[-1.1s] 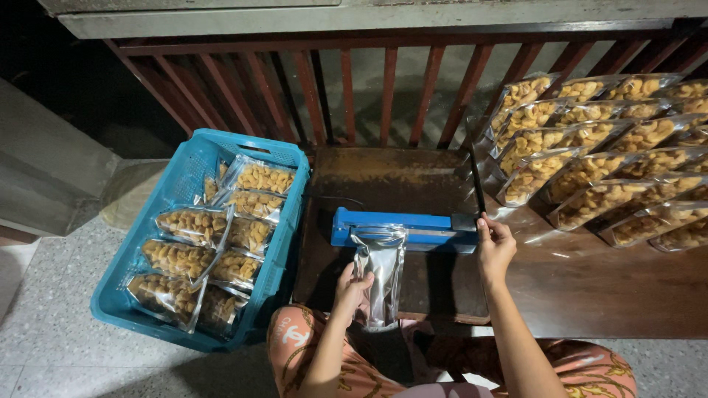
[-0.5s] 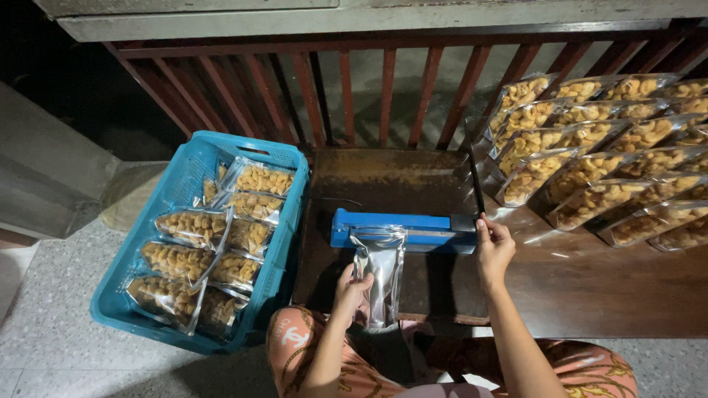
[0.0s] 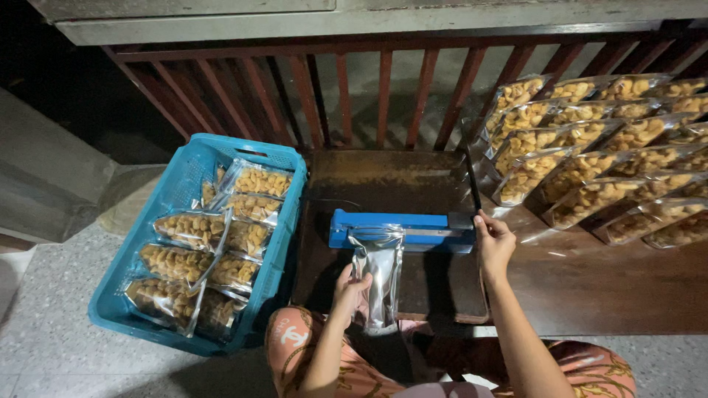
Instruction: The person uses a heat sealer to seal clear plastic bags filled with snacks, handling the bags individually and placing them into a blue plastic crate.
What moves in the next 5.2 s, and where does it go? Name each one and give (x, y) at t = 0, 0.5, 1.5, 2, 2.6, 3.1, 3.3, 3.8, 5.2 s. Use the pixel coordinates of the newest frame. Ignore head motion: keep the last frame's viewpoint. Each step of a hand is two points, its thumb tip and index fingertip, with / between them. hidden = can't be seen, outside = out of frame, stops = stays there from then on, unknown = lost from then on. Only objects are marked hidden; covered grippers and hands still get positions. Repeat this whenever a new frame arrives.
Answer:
clear snack bag with silver back: (378, 281) (394, 286) (379, 284) (317, 280) (230, 217) (204, 195) (205, 196) (197, 199) (197, 199)
clear snack bag with silver back: (592, 200) (592, 200) (592, 200) (592, 200) hidden hidden hidden hidden (547, 216)
blue heat sealer with lever arm: (402, 230) (369, 236) stops
left hand: (370, 276)/(366, 268) (383, 288)/(374, 272) (357, 312)/(350, 298) (264, 293)/(264, 267) (209, 234)/(188, 222) (182, 201)/(159, 193) (181, 206)/(157, 192) (212, 168)/(198, 156) (593, 178)/(596, 176)
right hand: (478, 218)/(481, 212) (493, 249)/(488, 242) (412, 272)/(383, 278) (339, 286)/(323, 244) (241, 213)/(226, 195) (207, 177)/(191, 172) (206, 181)/(192, 177) (238, 152)/(232, 142) (627, 216)/(641, 203)

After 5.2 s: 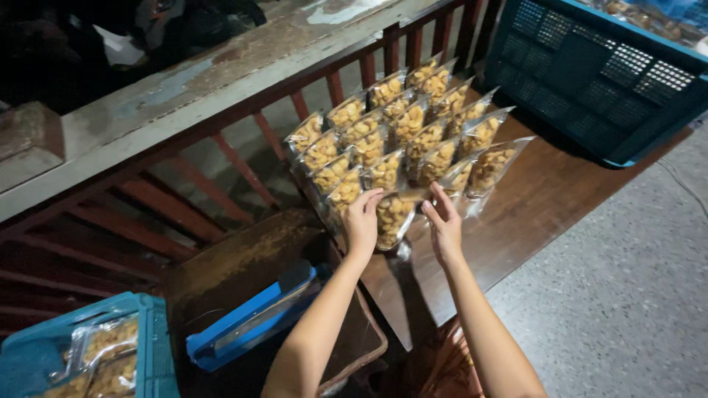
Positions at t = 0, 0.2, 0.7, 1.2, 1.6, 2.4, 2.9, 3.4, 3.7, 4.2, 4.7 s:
clear snack bag with silver back: (394, 219) (384, 231) (340, 294) (298, 366) (282, 368) (283, 374) (276, 378) (267, 386) stops
blue heat sealer with lever arm: (254, 318) (254, 318) (254, 318) (254, 318) (254, 318) (282, 300) (283, 301) stops
left hand: (376, 195)/(379, 191) (360, 203)/(363, 198) (309, 287)/(288, 261) (305, 384)/(274, 357) (286, 380)/(260, 355) (284, 379)/(259, 363) (275, 384)/(253, 367) (263, 390)/(242, 375) stops
right hand: (426, 203)/(433, 185) (417, 220)/(427, 189) (358, 282)/(349, 268) (302, 350)/(298, 349) (318, 280)/(324, 257) (308, 272)/(310, 261) (313, 273)/(314, 264) (311, 272)/(313, 262) (317, 273)/(317, 264) (321, 277)/(320, 268) (320, 278)/(320, 269)

